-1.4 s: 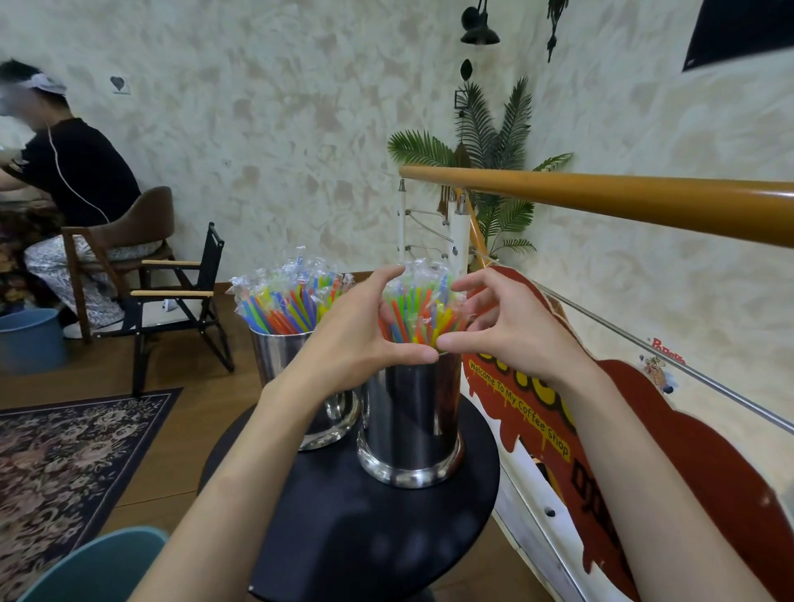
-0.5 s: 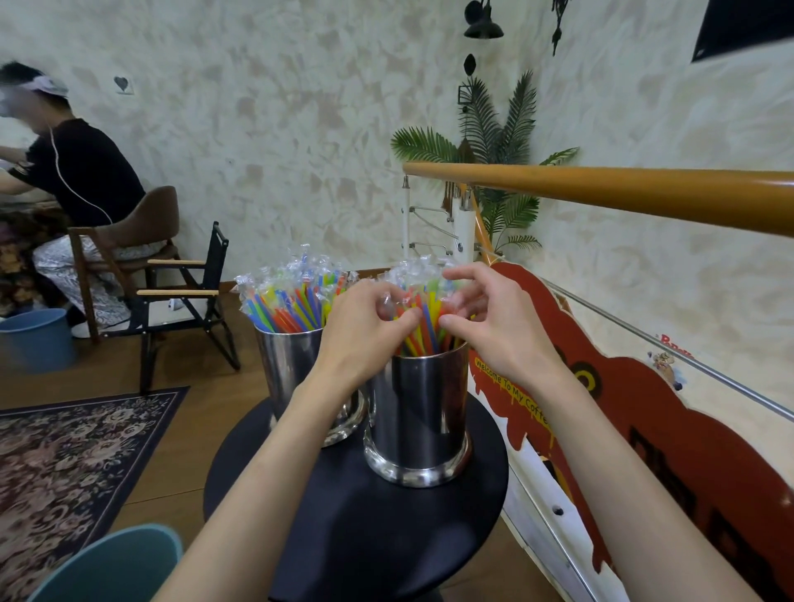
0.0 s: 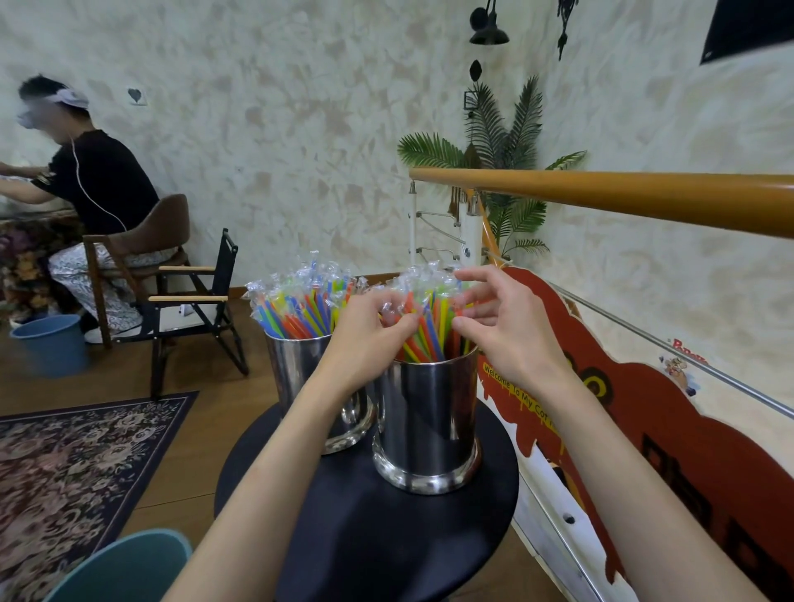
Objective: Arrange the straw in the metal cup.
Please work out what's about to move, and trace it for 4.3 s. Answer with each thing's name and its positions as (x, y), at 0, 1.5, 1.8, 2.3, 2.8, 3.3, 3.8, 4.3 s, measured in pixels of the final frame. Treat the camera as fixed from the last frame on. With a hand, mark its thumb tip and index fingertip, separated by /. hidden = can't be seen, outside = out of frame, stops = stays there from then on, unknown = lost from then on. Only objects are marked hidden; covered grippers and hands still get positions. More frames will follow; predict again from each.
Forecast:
left hand: (417, 311)/(425, 317) (433, 327)/(424, 321) (425, 324)/(426, 312) (431, 320)/(423, 318) (440, 318)/(405, 327) (442, 322)/(416, 321) (426, 325)/(423, 320) (438, 324)/(421, 325)
right hand: (456, 318)/(453, 272) (432, 327)/(433, 327) (438, 318)/(432, 319) (433, 324)/(428, 320) (433, 326)/(433, 328) (427, 342)/(445, 328) (427, 337)/(429, 321) (430, 327)/(445, 325)

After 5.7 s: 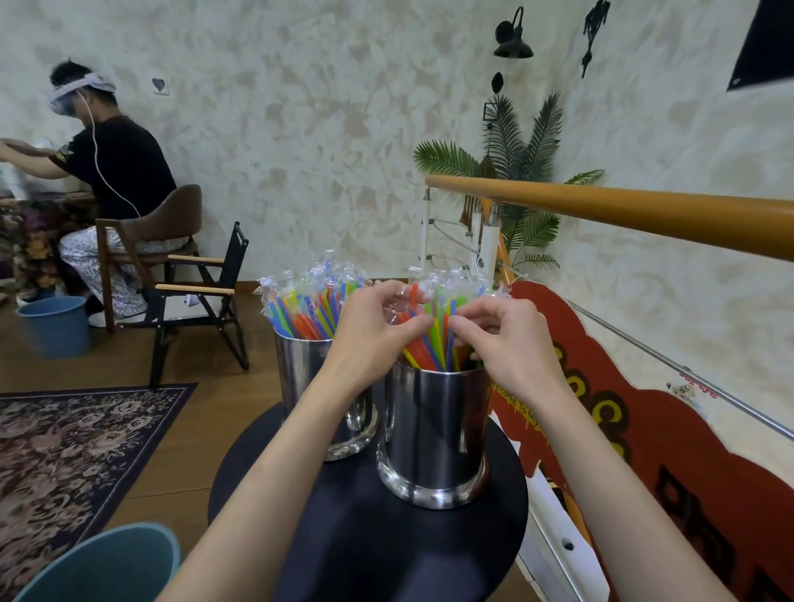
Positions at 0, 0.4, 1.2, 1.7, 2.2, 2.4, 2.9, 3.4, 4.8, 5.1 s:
bunch of colorful wrapped straws: (437, 323) (436, 323) (437, 325) (447, 323) (429, 329) (432, 326) (448, 326) (455, 324) (447, 330) (446, 330)
green wrapped straw: hidden (460, 335) (461, 303) (487, 259) (445, 268) (428, 301) (411, 314) hidden hidden hidden
left hand: (431, 314)/(430, 301) (436, 315)/(427, 311) (429, 296)/(420, 286) (416, 319)/(419, 317) (418, 314)/(426, 287) (431, 284)/(432, 276) (416, 311)/(412, 296) (421, 298)/(424, 331) (421, 317)/(445, 309) (455, 350)/(441, 306)
right hand: (452, 317)/(452, 317) (449, 326)/(458, 327) (457, 305)/(454, 301) (494, 259)/(488, 222) (425, 295)/(443, 327) (414, 322)/(427, 337) (519, 283)/(506, 269) (488, 332)/(498, 297) (460, 323)/(459, 328) (458, 320)/(455, 324)

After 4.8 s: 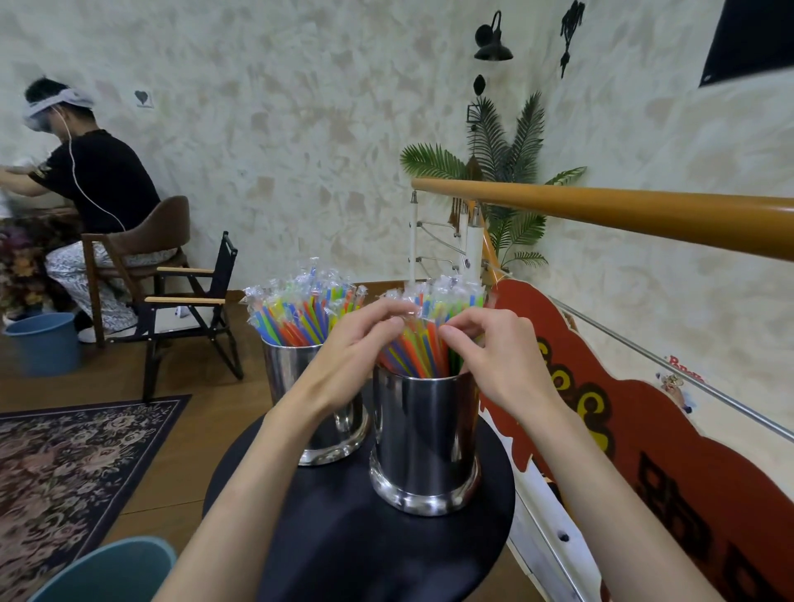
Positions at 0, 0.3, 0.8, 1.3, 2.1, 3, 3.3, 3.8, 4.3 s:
left hand: (401, 319)/(424, 311) (435, 350)/(421, 309) (429, 331)/(402, 301) (433, 339)/(414, 310) (431, 343)/(417, 304) (411, 336)/(415, 321) (438, 349)/(427, 314) (434, 336)/(431, 304) (422, 334)/(408, 337)
right hand: (441, 324)/(441, 328) (439, 321)/(436, 325) (429, 345)/(431, 331) (434, 333)/(438, 327) (445, 332)/(444, 325) (479, 340)/(479, 310) (453, 345)/(448, 330) (440, 343)/(439, 330) (474, 339)/(478, 325)

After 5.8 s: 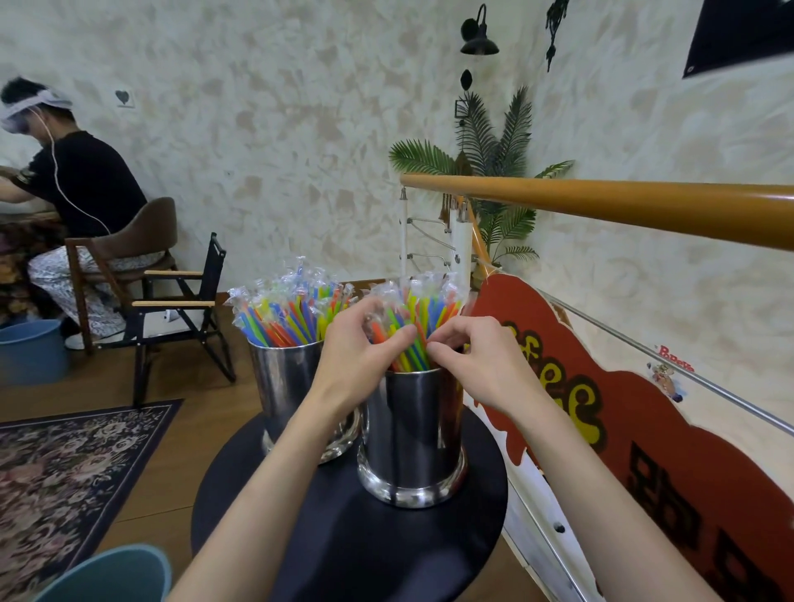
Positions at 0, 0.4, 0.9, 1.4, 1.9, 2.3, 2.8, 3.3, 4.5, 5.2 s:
left hand: (415, 326)/(408, 322) (397, 333)/(400, 307) (412, 337)/(398, 338) (409, 341)/(400, 338) (421, 313)/(406, 304) (417, 318)/(392, 307) (396, 323)/(396, 323) (394, 331)/(385, 330) (387, 336)/(367, 319) (390, 336)/(372, 321)
right hand: (429, 343)/(428, 344) (436, 339)/(432, 348) (457, 329)/(461, 329) (444, 333)/(445, 330) (424, 308)/(421, 291) (465, 310)/(480, 306) (442, 340)/(441, 320) (455, 331)/(455, 325) (438, 350)/(457, 324) (450, 331)/(459, 342)

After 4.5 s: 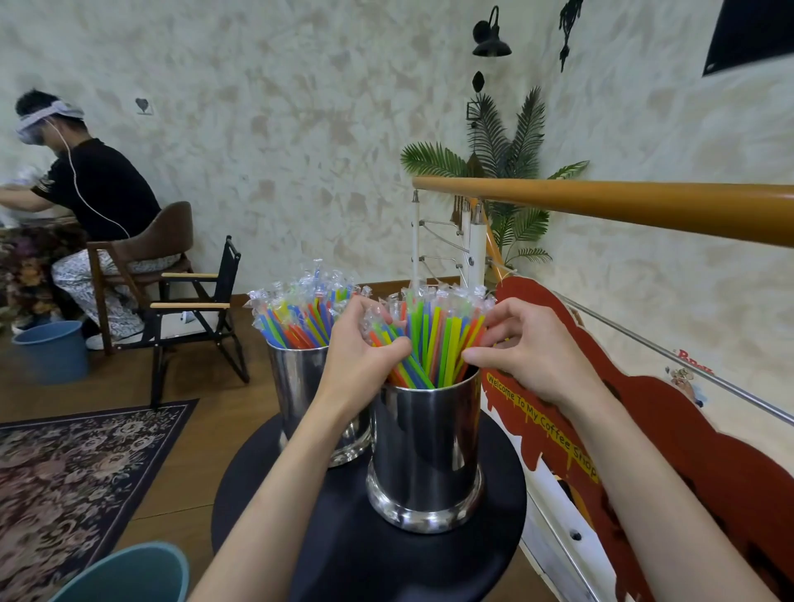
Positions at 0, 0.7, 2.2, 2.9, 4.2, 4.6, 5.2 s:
left hand: (406, 339)/(385, 322) (408, 339)/(390, 324) (440, 341)/(409, 309) (423, 347)/(405, 312) (415, 325)/(420, 321) stops
right hand: (457, 354)/(476, 327) (468, 334)/(477, 345) (441, 350)/(422, 322) (414, 345)/(426, 339) (427, 353)/(472, 320) (431, 344)/(463, 333) (454, 329)/(458, 316)

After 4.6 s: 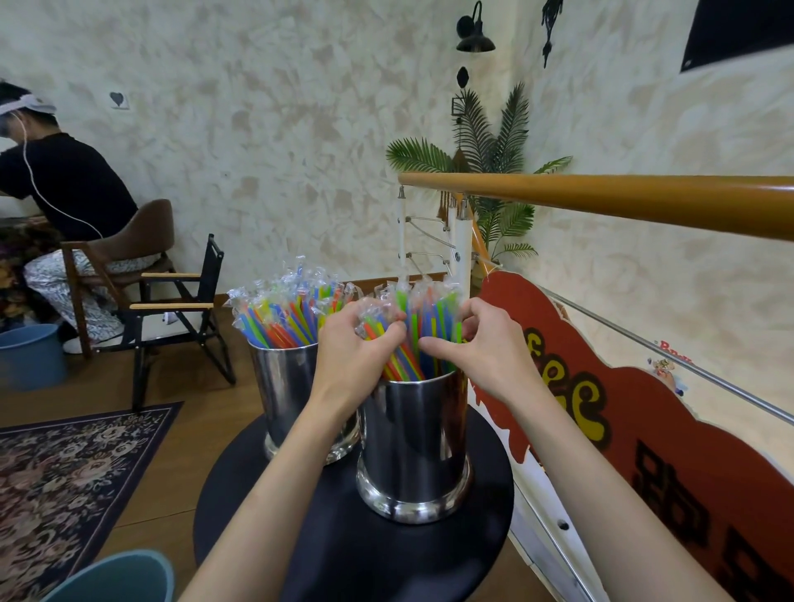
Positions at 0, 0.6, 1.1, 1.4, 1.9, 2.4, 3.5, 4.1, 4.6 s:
left hand: (400, 321)/(405, 316) (400, 321)/(407, 318) (402, 322)/(408, 314) (402, 320)/(408, 313) (427, 334)/(411, 311) (435, 346)/(413, 292) (426, 325)/(412, 318) (404, 324)/(399, 324) (404, 325)/(399, 322)
right hand: (416, 339)/(448, 328) (439, 324)/(443, 311) (443, 321)/(429, 321) (443, 320)/(432, 325) (405, 343)/(418, 339) (413, 353)/(420, 351) (422, 339)/(405, 332) (444, 324)/(459, 310) (453, 317)/(446, 302)

